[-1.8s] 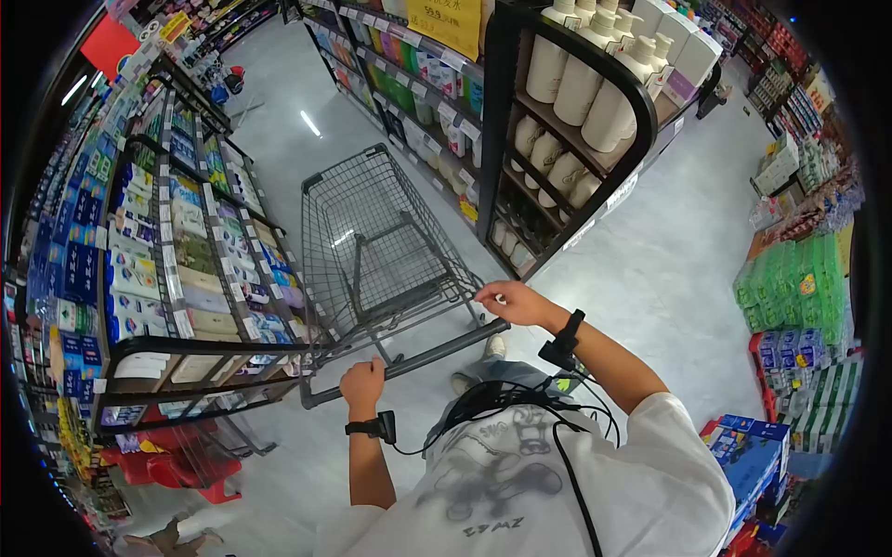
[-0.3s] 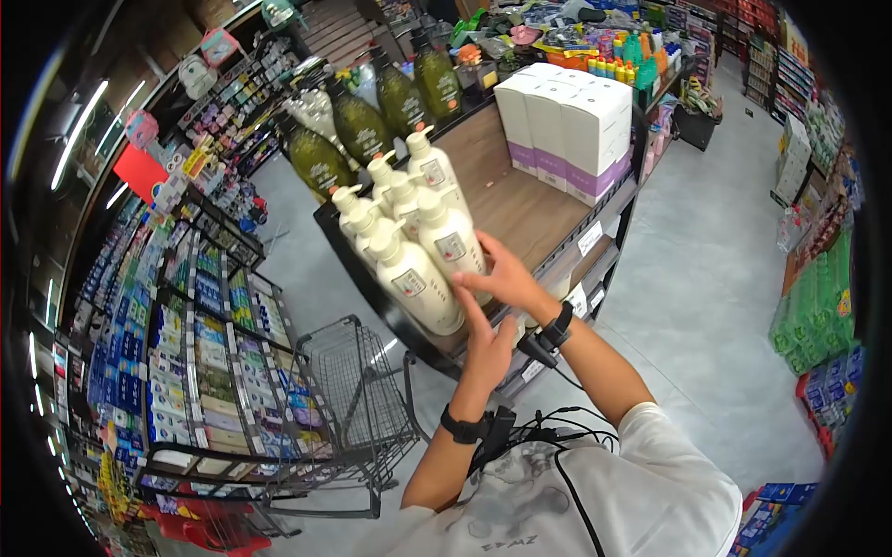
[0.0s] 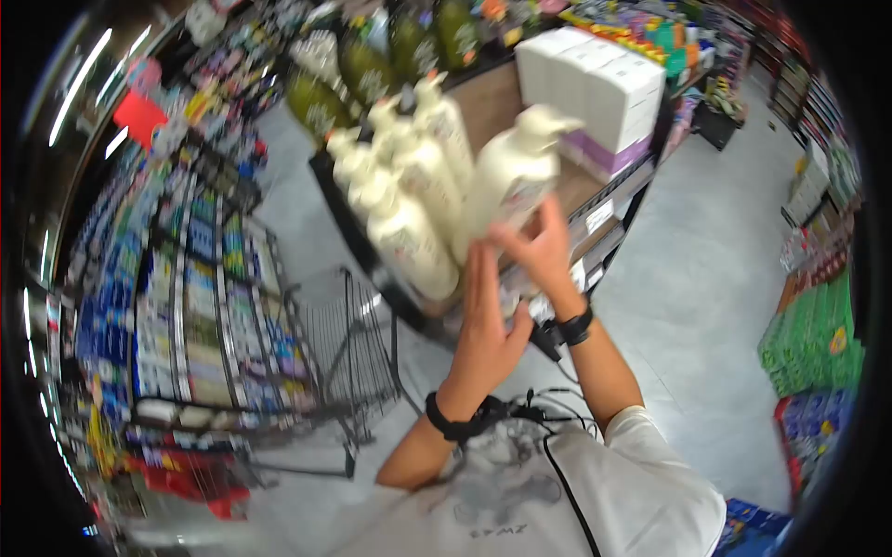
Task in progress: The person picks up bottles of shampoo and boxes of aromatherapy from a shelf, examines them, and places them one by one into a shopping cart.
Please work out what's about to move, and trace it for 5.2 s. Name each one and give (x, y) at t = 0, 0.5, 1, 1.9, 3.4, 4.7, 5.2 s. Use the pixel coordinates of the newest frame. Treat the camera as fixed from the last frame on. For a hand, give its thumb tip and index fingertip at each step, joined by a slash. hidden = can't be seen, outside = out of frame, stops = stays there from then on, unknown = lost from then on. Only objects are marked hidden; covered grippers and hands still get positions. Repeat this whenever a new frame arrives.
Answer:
cream pump shampoo bottle: (505, 192) (378, 360) (282, 404) (287, 382) (305, 398) stops
cream pump shampoo bottle: (411, 245) (411, 245) (411, 245) hidden hidden (412, 229) (474, 211)
left hand: (523, 304)/(485, 247) (345, 400)/(357, 346) (252, 419)/(268, 399) (269, 379)/(271, 384) (270, 403)/(273, 399) (388, 229)/(364, 193) (341, 265)/(287, 205)
right hand: (491, 231)/(518, 191) (380, 419)/(380, 345) (268, 421)/(266, 390) (288, 382)/(279, 381) (292, 370)/(295, 372) (416, 266)/(432, 207) (418, 313)/(439, 213)

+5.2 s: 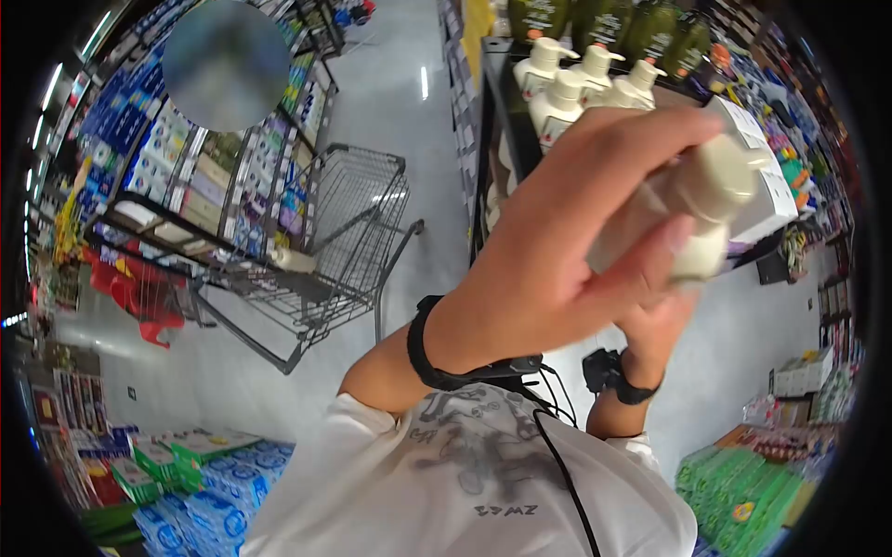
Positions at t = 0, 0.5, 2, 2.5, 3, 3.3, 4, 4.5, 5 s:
cream pump shampoo bottle: (669, 223) (377, 255) (312, 279) (311, 277) (304, 264) stops
cream pump shampoo bottle: (629, 96) (629, 96) (629, 96) (629, 96) (629, 96) (629, 96) (629, 96) (621, 142) (641, 146)
left hand: (672, 227)/(698, 128) (289, 221)/(303, 189) (295, 257)/(287, 263) (294, 256)/(285, 260) (274, 255)/(274, 257) (271, 228)/(276, 221) (446, 139)/(470, 128) (639, 173)/(617, 149) (644, 184)/(621, 129)
right hand: (596, 287)/(657, 206) (320, 291)/(332, 228) (301, 265)/(300, 255) (299, 265)/(308, 263) (294, 244)/(295, 247) (285, 206)/(284, 211) (476, 220)/(487, 180) (602, 175)/(633, 155) (609, 175)/(648, 156)

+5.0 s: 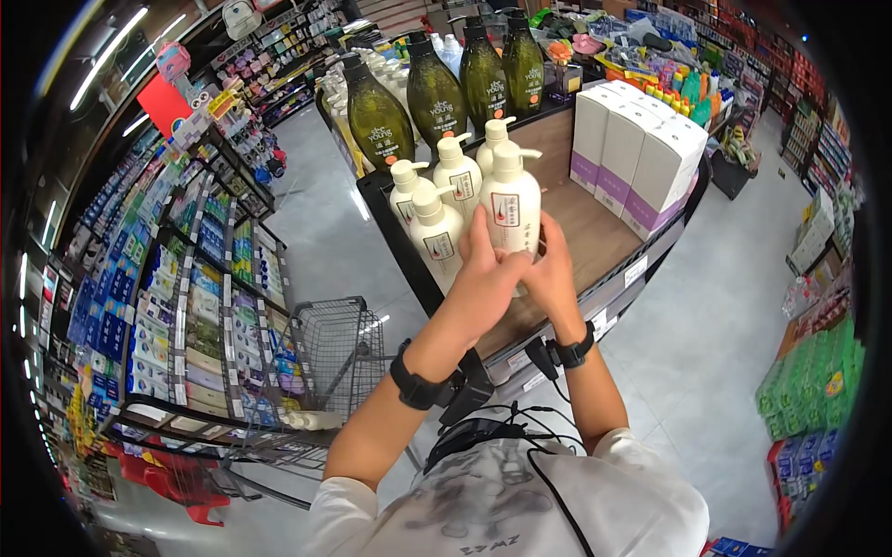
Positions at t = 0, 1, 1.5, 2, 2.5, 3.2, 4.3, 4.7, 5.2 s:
cream pump shampoo bottle: (510, 213) (248, 397) (228, 399) (285, 399) (324, 420) (329, 418) stops
left hand: (521, 251)/(487, 209) (259, 431)/(203, 383) (229, 408)/(197, 402) (266, 395)/(268, 404) (312, 415)/(317, 422) (320, 419)/(325, 429) (248, 403)/(262, 389) (365, 370)/(379, 342) (442, 254)/(409, 220)
right hand: (500, 252)/(529, 209) (274, 449)/(263, 393) (245, 429)/(230, 398) (299, 400)/(282, 396) (329, 416)/(316, 415) (328, 412)/(327, 410) (291, 411)/(286, 398) (440, 378)/(430, 356) (454, 276)/(472, 226)

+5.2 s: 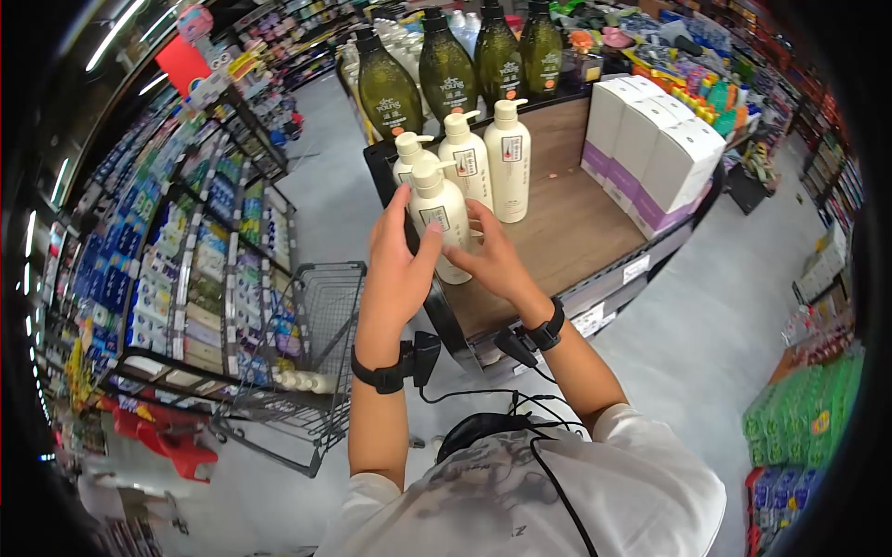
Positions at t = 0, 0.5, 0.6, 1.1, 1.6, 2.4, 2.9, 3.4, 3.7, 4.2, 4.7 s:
cream pump shampoo bottle: (440, 223) (452, 229) (461, 229) (459, 257) (292, 350) (259, 360) (303, 378) (329, 384) stops
left hand: (434, 227)/(406, 191) (455, 231)/(432, 188) (459, 234)/(441, 186) (323, 349)/(322, 209) (242, 395)/(234, 338) (254, 361)/(227, 361) (279, 374)/(292, 381) (318, 382)/(317, 381) (324, 382)/(328, 386) (319, 378)/(322, 383) (313, 390)/(321, 390)
right hand: (448, 251)/(472, 203) (448, 253)/(464, 205) (453, 255)/(471, 205) (382, 367)/(435, 251) (259, 400)/(270, 349) (262, 374)/(254, 356) (311, 375)/(295, 374) (335, 383)/(336, 384) (329, 380)/(329, 381) (333, 381)/(338, 384) (313, 362)/(317, 366)

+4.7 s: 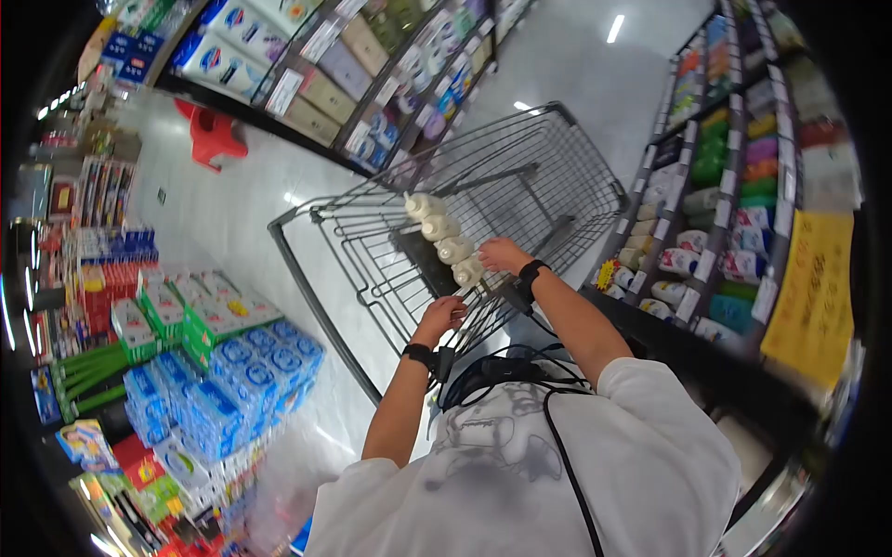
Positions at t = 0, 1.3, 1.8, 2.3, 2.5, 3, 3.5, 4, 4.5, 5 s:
cream pump shampoo bottle: (764, 506) (764, 506) (764, 506) (760, 501) (748, 525) hidden outside outside (432, 328) (459, 297)
left hand: (456, 299)/(463, 298) outside (716, 516)/(740, 494) (720, 501)/(745, 484) (710, 523)/(735, 505) unknown
right hand: (481, 251)/(477, 253) outside (742, 505)/(763, 492) (748, 494)/(768, 481) (736, 519)/(757, 507) unknown

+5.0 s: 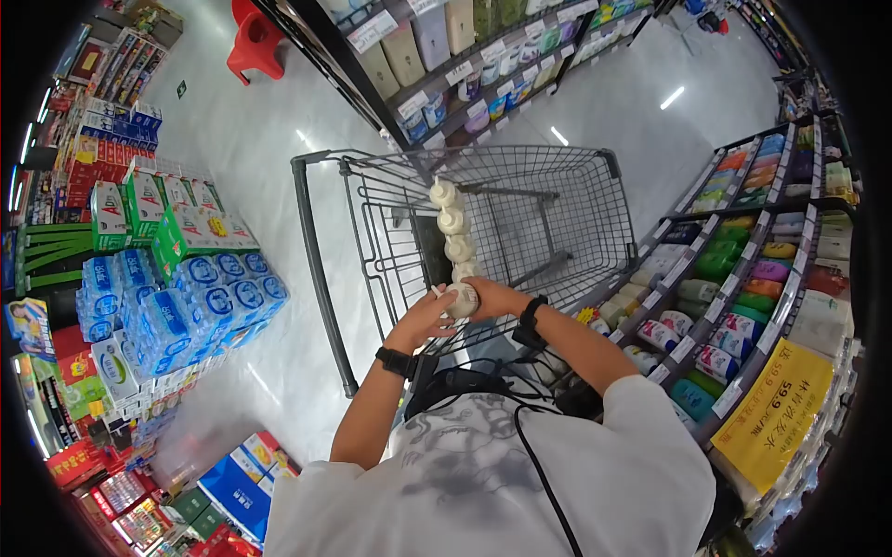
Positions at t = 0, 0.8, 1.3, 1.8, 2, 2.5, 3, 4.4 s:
left hand: (454, 294)/(446, 290) (468, 307)/(468, 296) (467, 297)/(469, 302) (464, 287)/(470, 290) (481, 301)/(490, 302) (597, 494)/(601, 493) outside unknown
right hand: (472, 324)/(459, 286) (458, 313)/(450, 306) (465, 303)/(465, 305) (512, 295)/(507, 285) (568, 317)/(559, 305) outside outside outside

